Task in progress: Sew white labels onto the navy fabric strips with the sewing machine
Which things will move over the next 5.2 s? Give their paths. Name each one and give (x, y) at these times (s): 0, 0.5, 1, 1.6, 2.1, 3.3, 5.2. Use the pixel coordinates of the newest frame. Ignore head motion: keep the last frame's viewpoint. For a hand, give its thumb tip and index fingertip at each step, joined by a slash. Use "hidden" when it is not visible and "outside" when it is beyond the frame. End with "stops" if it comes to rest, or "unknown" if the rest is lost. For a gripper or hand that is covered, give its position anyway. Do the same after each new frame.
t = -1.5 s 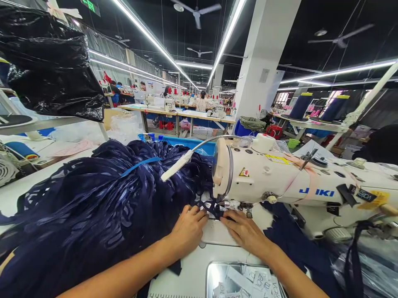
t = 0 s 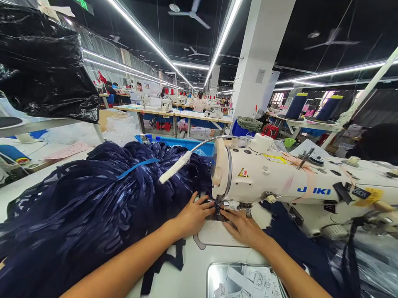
bundle of navy fabric strips: (113, 200) (113, 200) (113, 200) (113, 200) (113, 200) (102, 210) (122, 216)
navy fabric strip: (213, 209) (210, 205) (210, 204) (211, 202) (209, 200) hidden hidden
left hand: (205, 217)/(216, 211) (209, 210)/(213, 203) (208, 211)/(213, 203) (212, 207)/(213, 202) (210, 205)/(211, 201) (147, 214)/(170, 199) unknown
right hand: (225, 224)/(220, 212) (233, 233)/(227, 228) (232, 227)/(228, 232) (229, 226)/(224, 230) (239, 221)/(230, 221) (163, 242)/(163, 220) (195, 198)/(197, 190)

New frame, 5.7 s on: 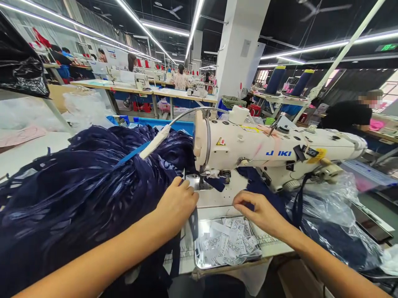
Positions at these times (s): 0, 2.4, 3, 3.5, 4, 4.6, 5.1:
navy fabric strip: hidden (185, 203) (184, 205) (178, 204) (183, 200) (185, 199) (199, 187)
white printed label: hidden (210, 216) (191, 199) (189, 194) (193, 192) (193, 195) hidden
left hand: (188, 198)/(189, 203) (189, 198)/(186, 204) (196, 191)/(194, 197) (196, 192)/(192, 197) (197, 193)/(192, 197) (197, 195)/(192, 202) (195, 190)/(196, 196)
right hand: (233, 208)/(230, 212) (214, 208)/(216, 217) (194, 190)/(195, 196) (193, 189)/(195, 192) (194, 189)/(196, 193) (196, 194)/(196, 196) (246, 177)/(244, 176)

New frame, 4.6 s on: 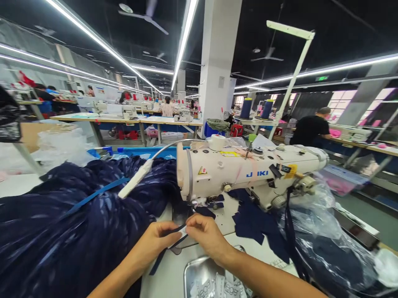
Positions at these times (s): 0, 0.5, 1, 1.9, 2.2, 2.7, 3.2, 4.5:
navy fabric strip: (174, 240) (190, 222) (191, 229) (189, 232) (188, 232) (189, 231) (189, 232) (192, 220)
small navy fabric piece: hidden (234, 193) (225, 204) (206, 228) (196, 229) (196, 228) (193, 231) (198, 223)
left hand: (187, 233)/(183, 242) (185, 227)/(187, 233) (189, 232)/(186, 237) (188, 236)/(184, 243) (186, 235)/(184, 241) (186, 235)/(187, 238) (187, 235)/(184, 241) (188, 238)/(194, 240)
right hand: (186, 231)/(187, 234) (239, 201)/(236, 200) (231, 203)/(229, 206) (210, 230)/(210, 238) (200, 225)/(198, 232) (196, 224)/(197, 233) (196, 230)/(189, 236) (209, 224)/(195, 222)

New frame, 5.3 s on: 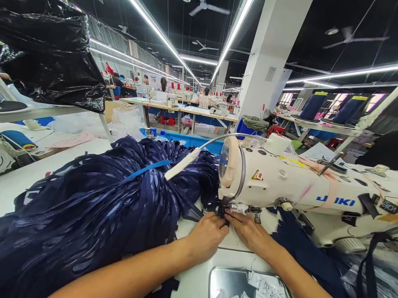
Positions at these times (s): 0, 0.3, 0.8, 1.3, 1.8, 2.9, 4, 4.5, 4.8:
left hand: (216, 234)/(223, 236) (217, 232)/(224, 233) (218, 225)/(223, 228) (202, 209)/(211, 210) (220, 219)/(216, 223) (210, 228)/(221, 222) (210, 209)/(212, 206) (215, 211)/(215, 207) (215, 211)/(215, 207)
right hand: (237, 226)/(224, 216) (238, 223)/(224, 213) (238, 220)/(225, 210) (227, 231)/(221, 220) (230, 228)/(220, 220) (230, 230)/(222, 221) (233, 227)/(230, 218) (242, 228)/(236, 234) (240, 230)/(233, 235)

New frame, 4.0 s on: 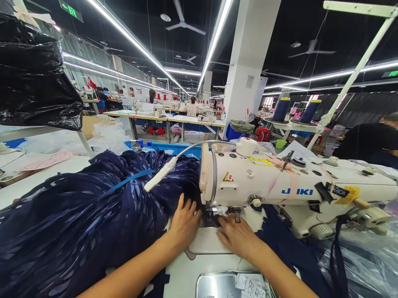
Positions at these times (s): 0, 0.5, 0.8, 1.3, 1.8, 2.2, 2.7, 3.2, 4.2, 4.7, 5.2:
navy fabric strip: hidden hidden hidden hidden hidden hidden hidden hidden (215, 251) (214, 232) (213, 255)
white printed label: hidden hidden hidden hidden hidden hidden hidden hidden (241, 287) (228, 248) (227, 244)
left hand: (198, 217)/(199, 214) (202, 219)/(202, 215) (202, 219)/(203, 215) (203, 217)/(203, 212) (204, 213)/(204, 211) (198, 216)/(201, 212) (154, 248)/(152, 259) (171, 269)/(173, 278) (213, 253)/(220, 246) (222, 254)/(219, 263) (225, 279)/(223, 222)
right hand: (221, 232)/(218, 223) (229, 232)/(223, 239) (226, 234)/(220, 240) (226, 234)/(219, 238) (224, 231)/(217, 235) (232, 220)/(227, 224) (231, 224)/(226, 226) (259, 239)/(254, 239) (239, 283)/(245, 295) (238, 249)/(239, 255) (231, 248)/(238, 262)

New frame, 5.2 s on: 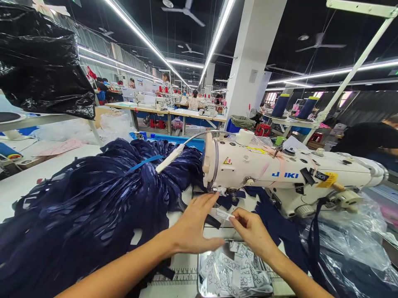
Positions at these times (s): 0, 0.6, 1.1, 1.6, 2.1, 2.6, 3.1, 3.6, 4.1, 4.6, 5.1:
navy fabric strip: (212, 222) (211, 220) (204, 216) (202, 220) (200, 223) (196, 225) (211, 203) (209, 211) (209, 212) (209, 212) (201, 214)
white printed label: (224, 215) (231, 217) (224, 226) (206, 212) (209, 210) (208, 219) hidden hidden hidden hidden hidden
small navy fabric piece: hidden hidden hidden hidden hidden hidden hidden (249, 192) (241, 216) (231, 210) (212, 214)
left hand: (221, 238)/(221, 198) (213, 229)/(219, 215) (210, 206)/(204, 208) (213, 204)/(205, 215) (214, 211)/(206, 217) (207, 222)/(201, 225) (208, 204)/(205, 211) (207, 212)/(203, 217) (206, 212)/(203, 217) (206, 213)/(203, 218) (199, 217)/(195, 222)
right hand: (227, 218)/(232, 228) (236, 211)/(239, 219) (230, 218)/(231, 222) (213, 205)/(213, 210) (210, 207)/(213, 212) (211, 218)/(212, 220) (252, 184)/(243, 178) (255, 189)/(248, 185) (241, 218)/(231, 209) (237, 211)/(225, 211) (212, 211)/(211, 210)

